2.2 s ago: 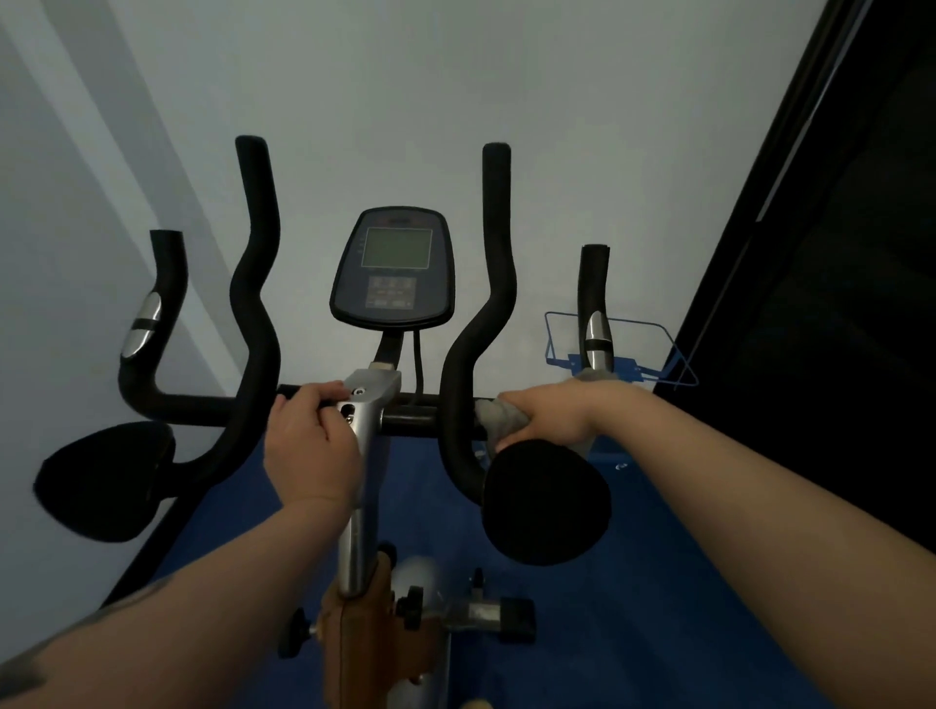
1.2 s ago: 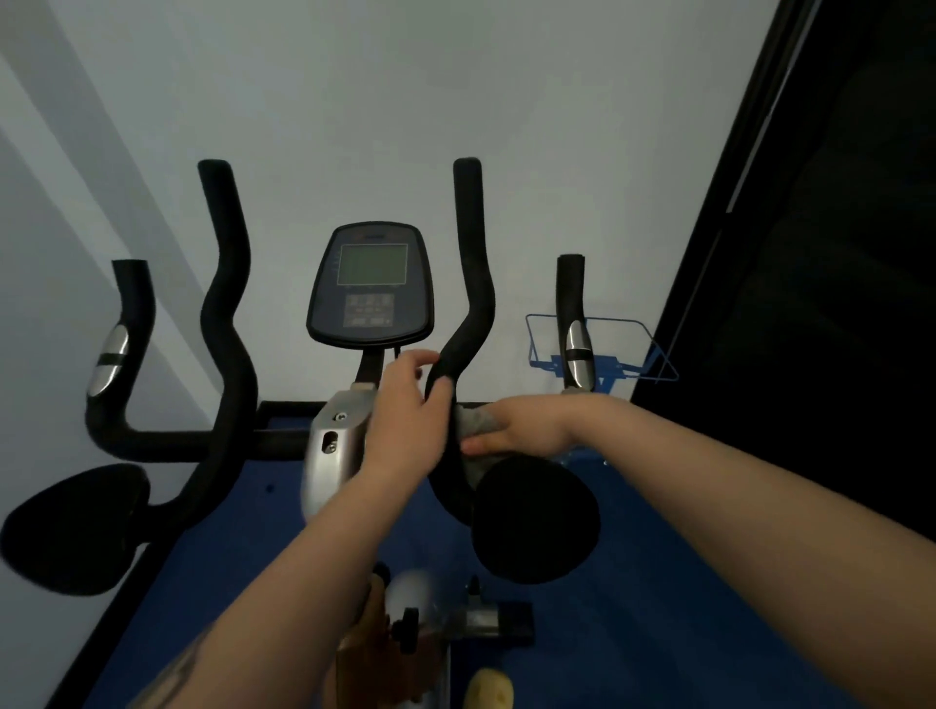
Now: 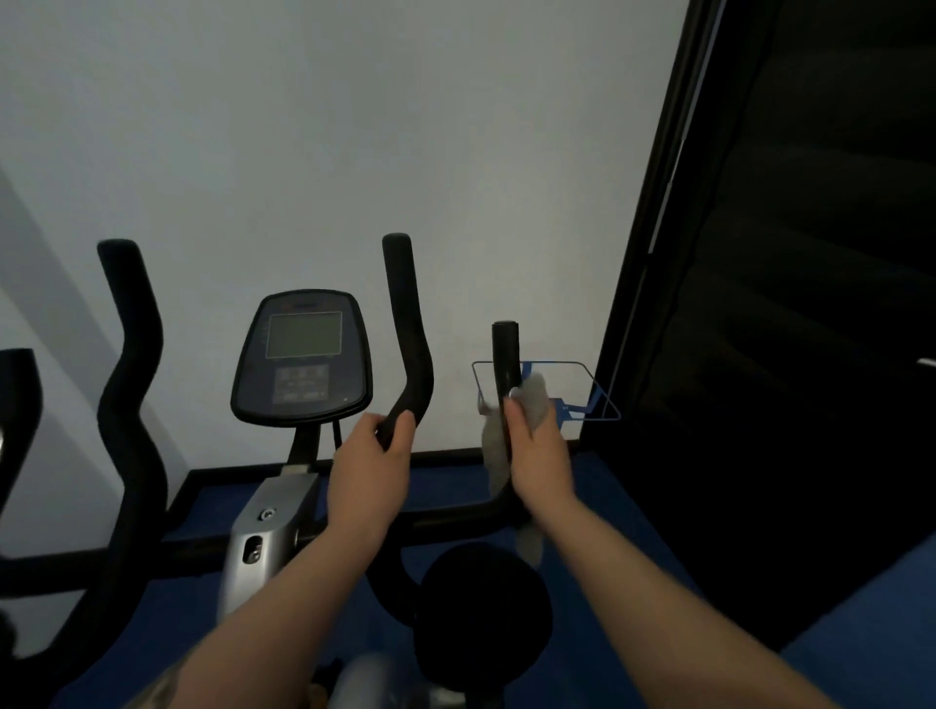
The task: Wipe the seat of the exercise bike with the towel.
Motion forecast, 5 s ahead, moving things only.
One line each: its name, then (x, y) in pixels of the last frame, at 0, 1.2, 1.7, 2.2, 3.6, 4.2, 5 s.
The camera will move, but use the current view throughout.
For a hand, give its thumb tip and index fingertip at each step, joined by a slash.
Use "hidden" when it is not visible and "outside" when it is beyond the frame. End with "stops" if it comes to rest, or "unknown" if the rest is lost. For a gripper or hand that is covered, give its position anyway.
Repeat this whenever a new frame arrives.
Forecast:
gray towel: (515, 431) (493, 373) (510, 454) (548, 446) (425, 526) (441, 520) (316, 515)
left hand: (404, 409)/(405, 431) (406, 407)/(404, 439) (394, 424)/(398, 426) (389, 450)/(378, 417) (277, 502)/(285, 506) (205, 529)/(231, 510) (206, 553)/(226, 512)
right hand: (505, 399)/(512, 395) (486, 344)/(499, 348) (548, 401)/(491, 425) (542, 469)/(528, 454) (419, 538)/(417, 522) (436, 535)/(427, 523) (341, 544)/(343, 543)

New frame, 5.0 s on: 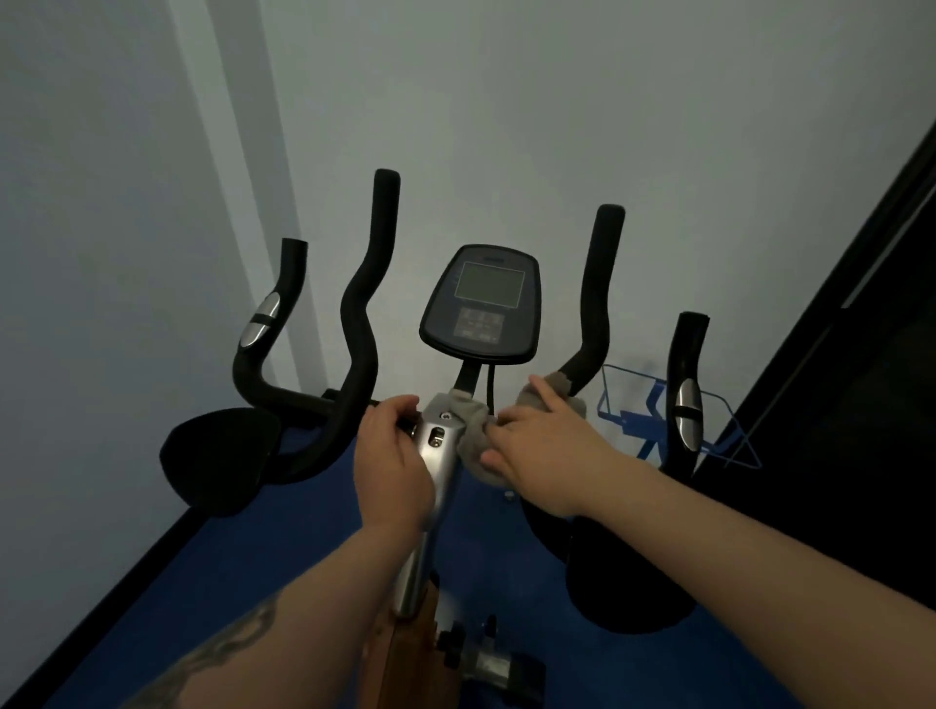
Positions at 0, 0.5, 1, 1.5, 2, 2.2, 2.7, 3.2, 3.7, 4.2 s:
gray towel: (483, 431) (524, 414) (523, 412) (528, 411) (540, 429) (529, 419) (523, 437) (508, 426) (569, 392) (585, 362)
left hand: (398, 429)/(420, 402) (396, 440)/(420, 415) (397, 438)/(421, 414) (399, 439)/(423, 416) (399, 432)/(418, 426) (389, 467)/(411, 424) (373, 450)/(409, 408) (411, 409)/(439, 381) (467, 389)/(466, 394) (464, 388)/(461, 390)
right hand: (499, 461)/(496, 464) (494, 476)/(488, 435) (484, 465)/(473, 437) (480, 428)/(498, 443) (442, 410)/(439, 422) (441, 411)/(438, 401) (431, 412)/(428, 398) (478, 376)/(464, 390) (627, 365)/(609, 351) (554, 359)/(616, 348)

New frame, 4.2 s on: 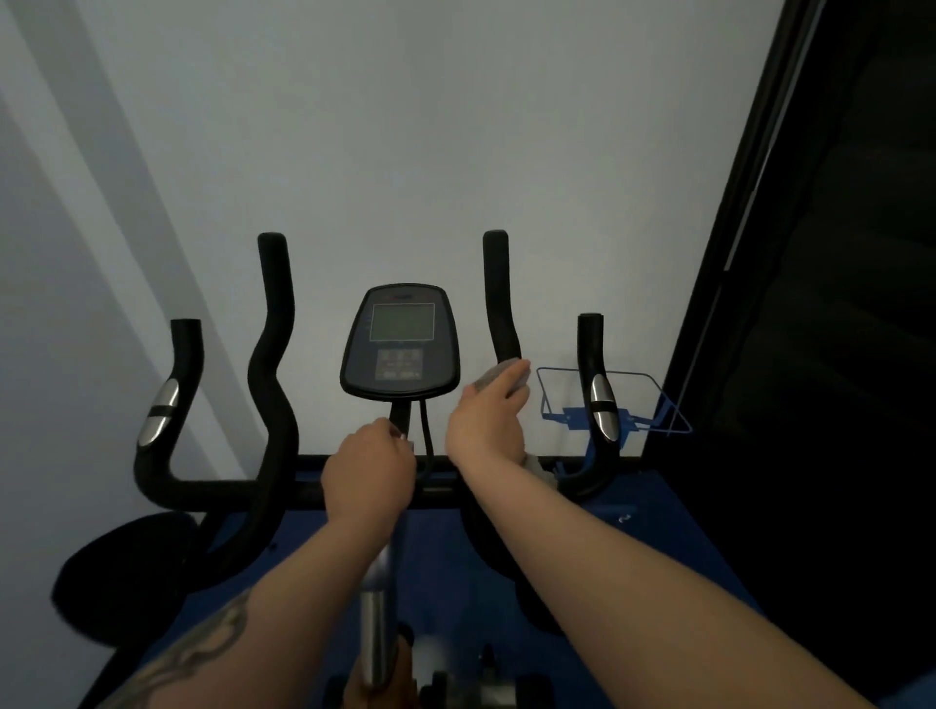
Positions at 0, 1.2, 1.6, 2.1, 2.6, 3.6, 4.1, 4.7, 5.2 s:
gray towel: (502, 380) (508, 388) (515, 384) (501, 384) (531, 385) (509, 393) (503, 380) (545, 491) (542, 488)
left hand: (392, 433)/(391, 435) (469, 401)/(472, 406) (474, 401)/(475, 402) (456, 393)/(474, 407) (453, 396)/(474, 410) (407, 419)/(409, 417) (392, 426)/(403, 434) (403, 433)/(412, 444) (398, 435)/(409, 445)
right hand: (472, 384)/(527, 361) (496, 309)/(499, 313) (508, 299)/(505, 306) (501, 318)/(504, 313) (554, 338)/(530, 349) (508, 363)/(499, 338) (460, 423)/(450, 416) (513, 448)/(538, 467) (526, 487)/(542, 480)

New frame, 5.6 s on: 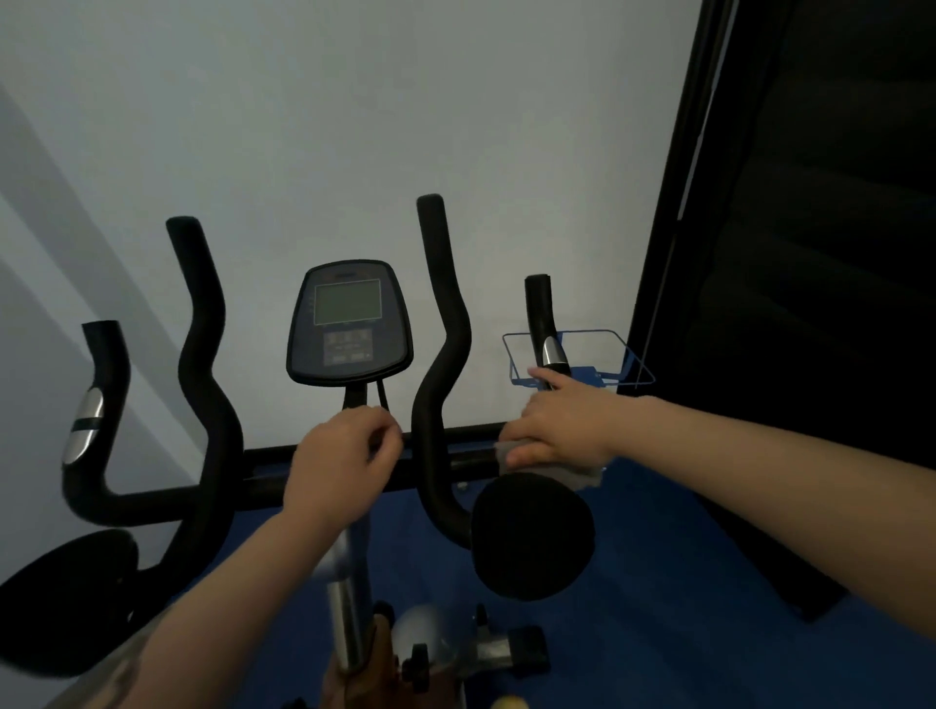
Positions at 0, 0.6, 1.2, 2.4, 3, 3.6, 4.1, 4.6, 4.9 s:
gray towel: (541, 462) (505, 470) (482, 475) (540, 374) (525, 308) (532, 370) (542, 402) (533, 375) (526, 315)
left hand: (392, 431)/(397, 440) (389, 422)/(402, 435) (388, 423)/(399, 437) (462, 349)/(447, 347) (464, 346)/(448, 346) (459, 365)/(445, 346) (450, 379)/(437, 351) stops
right hand: (503, 457)/(507, 445) (454, 450)/(480, 461) (451, 457)/(463, 466) (534, 369)/(567, 330) (509, 295)/(527, 296) (519, 349)/(532, 351) (552, 373)/(551, 382) (528, 323)/(541, 335) (511, 271)/(536, 278)

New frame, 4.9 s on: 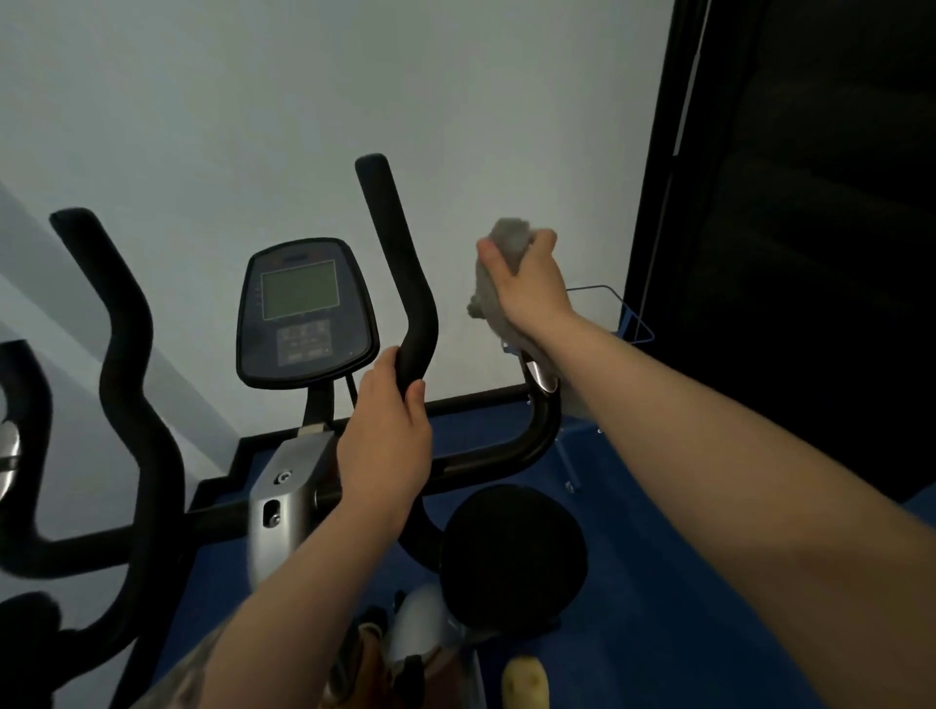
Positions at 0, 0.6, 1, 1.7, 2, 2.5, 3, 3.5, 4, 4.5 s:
gray towel: (502, 289) (520, 341) (519, 307) (483, 294) (492, 297) (508, 309) (522, 363) (525, 382) (539, 444) (476, 438)
left hand: (415, 379)/(398, 347) (415, 379)/(400, 346) (415, 378)/(400, 343) (414, 378)/(399, 343) (415, 378)/(400, 343) (416, 376)/(398, 341) (415, 377)/(398, 344) (412, 383)/(391, 345) (405, 390)/(390, 357) (368, 449)/(356, 406)
right hand: (479, 239)/(511, 244) (483, 253)/(507, 262) (496, 231)/(491, 246) (490, 227)/(489, 226) (475, 252)/(486, 255) (492, 274)/(513, 281) (496, 281)/(497, 302) (513, 353)/(516, 362) (451, 363)/(442, 378) (420, 484)/(422, 469)

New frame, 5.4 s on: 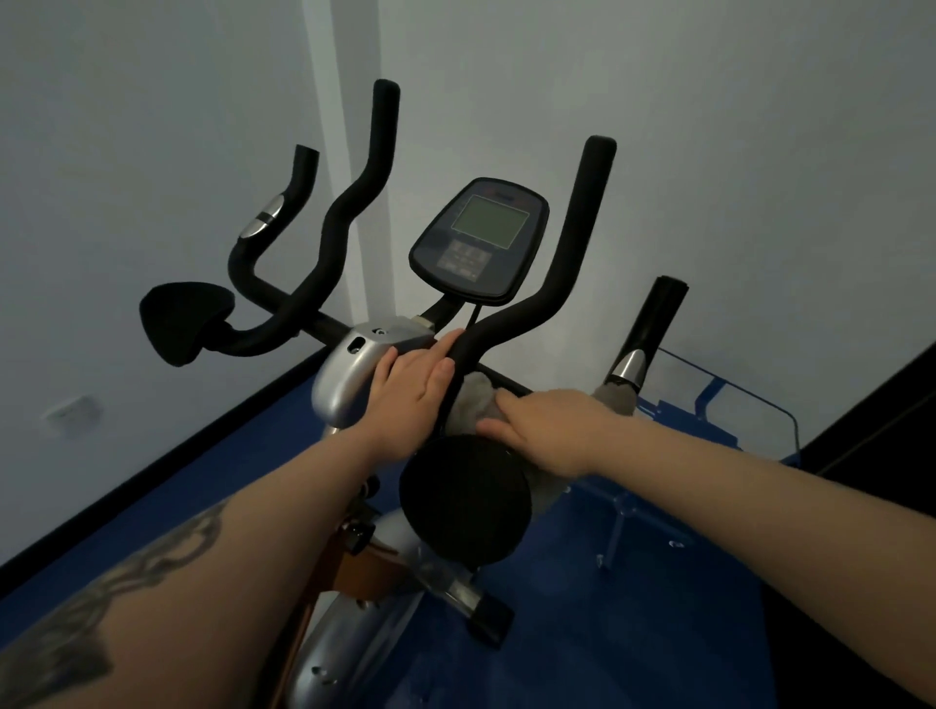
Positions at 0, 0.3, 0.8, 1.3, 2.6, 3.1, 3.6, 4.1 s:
gray towel: (490, 412) (486, 413) (467, 406) (467, 411) (481, 411) (505, 414) (492, 409) (584, 393)
left hand: (440, 353)/(459, 320) (443, 354)/(459, 324) (388, 332)/(403, 328) (383, 335)/(396, 331) (379, 334)/(389, 340) (378, 335)/(391, 337) (378, 335)/(387, 341) (402, 338)/(393, 337)
right hand: (476, 421)/(497, 421) (473, 389)/(509, 428) (454, 400)/(472, 419) (458, 399)/(474, 422) (474, 429)/(492, 411) (502, 429)/(540, 435) (482, 420)/(519, 413) (584, 417)/(597, 372)

